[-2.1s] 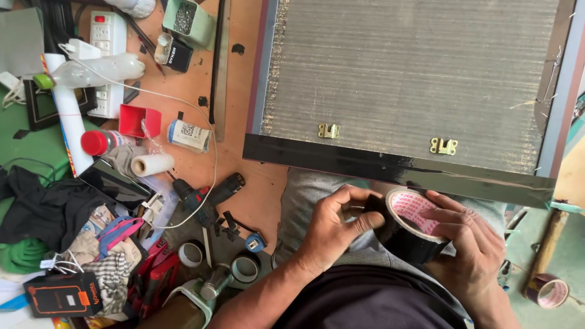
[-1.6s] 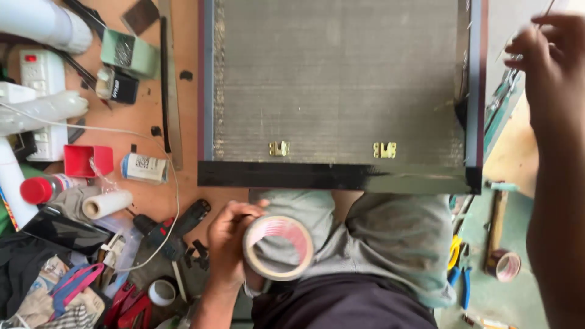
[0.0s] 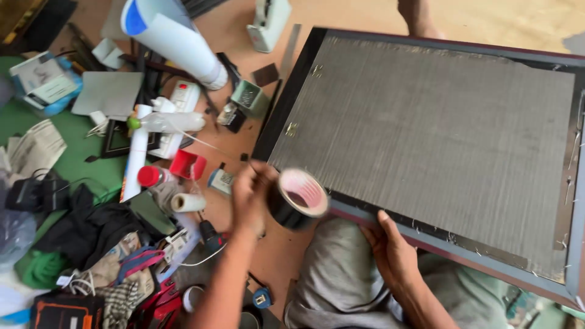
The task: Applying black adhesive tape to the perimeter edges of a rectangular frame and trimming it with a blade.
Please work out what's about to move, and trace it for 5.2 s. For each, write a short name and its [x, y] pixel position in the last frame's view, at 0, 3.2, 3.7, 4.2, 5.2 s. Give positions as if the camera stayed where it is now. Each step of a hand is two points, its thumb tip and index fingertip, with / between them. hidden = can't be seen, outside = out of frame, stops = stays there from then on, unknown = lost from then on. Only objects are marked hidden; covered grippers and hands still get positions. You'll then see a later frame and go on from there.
rectangular picture frame: [430, 151] [359, 141] [362, 142] [380, 149] [396, 153]
black adhesive tape roll: [298, 197] hidden hidden [490, 256] [449, 245]
left hand: [272, 167]/[271, 174] [248, 172]/[231, 155] [245, 162]/[244, 163] [252, 160]/[237, 152] [378, 269]/[362, 205]

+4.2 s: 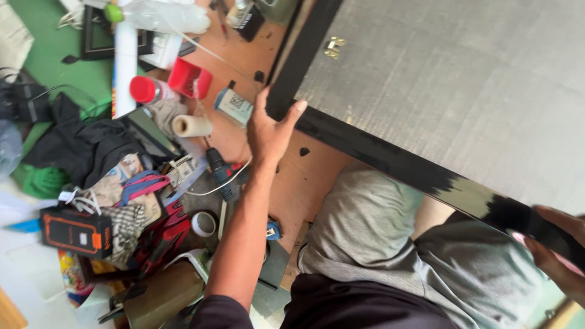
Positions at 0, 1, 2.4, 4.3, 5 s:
rectangular picture frame: [448, 101] [465, 103] stops
black adhesive tape roll: [544, 233] [526, 225] [565, 218] outside outside
left hand: [298, 100]/[276, 86] [444, 245]/[437, 172] [442, 211]/[444, 155] [408, 172]/[402, 134] [413, 175]/[404, 134]
right hand: [526, 243]/[545, 211] [511, 231]/[518, 207] [550, 236]/outside outside outside

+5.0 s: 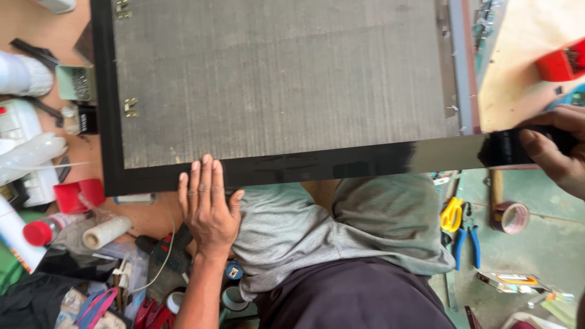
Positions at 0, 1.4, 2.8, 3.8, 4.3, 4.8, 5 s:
rectangular picture frame: [288, 87] [288, 87] [288, 87] [246, 75] [243, 75] [250, 74] [254, 74]
black adhesive tape roll: [528, 146] [486, 154] hidden [473, 162] stops
white and blue utility knife: [444, 180] [444, 180] [444, 180] [444, 180] [444, 180] [441, 185] [435, 189]
left hand: [241, 188]/[215, 160] [414, 209]/[382, 147] [217, 212]/[153, 179] [127, 198]/[68, 187] [128, 205]/[73, 198] unknown
right hand: [524, 136]/[521, 130] [499, 140]/[493, 140] unknown

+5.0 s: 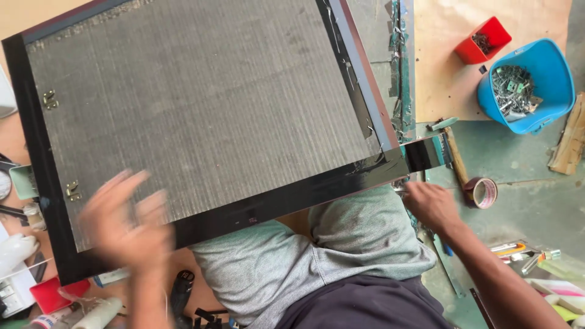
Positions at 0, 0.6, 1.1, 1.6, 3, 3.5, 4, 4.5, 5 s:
rectangular picture frame: [201, 123] [201, 123] [201, 123] [201, 123] [201, 123] [201, 123] [220, 150] [236, 133] [221, 117]
black adhesive tape roll: [426, 153] [434, 172] [455, 168] [449, 167] [366, 98] [230, 234] [128, 304] hidden hidden
white and blue utility knife: [400, 189] [481, 239] [427, 203] [437, 211] [396, 213] [390, 145] [328, 92] hidden hidden
left hand: [158, 199]/[145, 184] [428, 169]/[431, 163] [433, 166]/[432, 158] [430, 164]/[433, 159] [351, 137]/[353, 125] [189, 315]/[175, 289] [107, 328]/[110, 314] [76, 205]/[81, 195] [82, 163]/[98, 166]
right hand: [409, 196]/[411, 190] [477, 226]/[474, 219] [420, 194]/[421, 177] [429, 202]/[428, 191] [381, 190]/[395, 177] [379, 119]/[381, 122] [319, 65]/[323, 65] [377, 140]/[380, 128] [330, 212]/[334, 198]

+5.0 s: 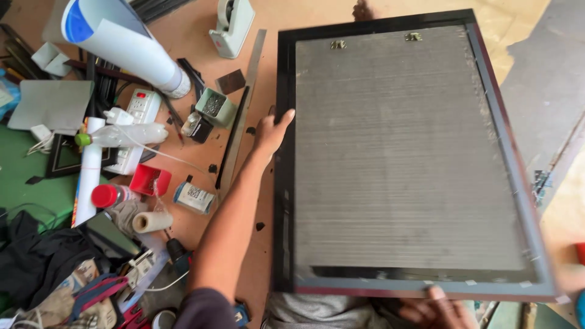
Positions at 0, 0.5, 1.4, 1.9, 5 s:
rectangular picture frame: [402, 155] [381, 145] [376, 172] [380, 176] [380, 176]
black adhesive tape roll: hidden hidden hidden [227, 215] [574, 290]
left hand: [292, 113]/[286, 121] [282, 132]/[268, 137] [249, 227]/[246, 222] [245, 231]/[234, 223] [255, 221]/[246, 224]
right hand: [437, 288]/[436, 278] [388, 278]/[369, 276] [302, 295]/[313, 242] [539, 312]/[547, 304] outside

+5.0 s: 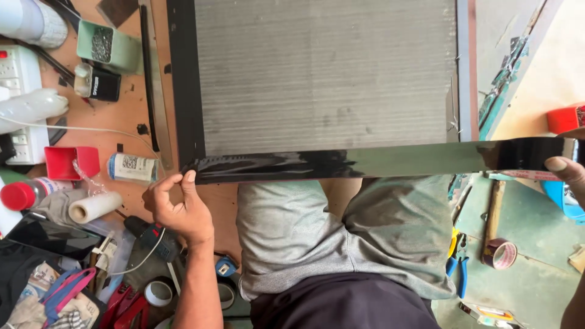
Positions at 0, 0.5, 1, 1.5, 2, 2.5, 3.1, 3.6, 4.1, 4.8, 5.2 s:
rectangular picture frame: [324, 82] [324, 82] [324, 82] [324, 82] [324, 82] [324, 82] [311, 89] [319, 88] [315, 78] [309, 81] [333, 77]
black adhesive tape roll: [535, 157] [500, 162] [485, 152] stops
left hand: [193, 172]/[181, 179] [194, 172]/[181, 179] [196, 170]/[184, 174] [196, 165]/[185, 168] [193, 164]/[183, 167] [186, 169]/[153, 157] [162, 176]/[142, 163] [196, 166]/[193, 152] [200, 159]/[195, 146] [175, 155]/[185, 144] [217, 103]/[214, 91]
right hand: [566, 163]/[547, 157] [498, 157]/[500, 152] [389, 204]/[434, 158] [404, 183]/[457, 140] [223, 221]/[225, 163] [251, 216]/[258, 162] [177, 213]/[163, 168] [275, 206]/[282, 156] [414, 179]/[457, 133] [461, 212]/[470, 204] [431, 214]/[437, 209]

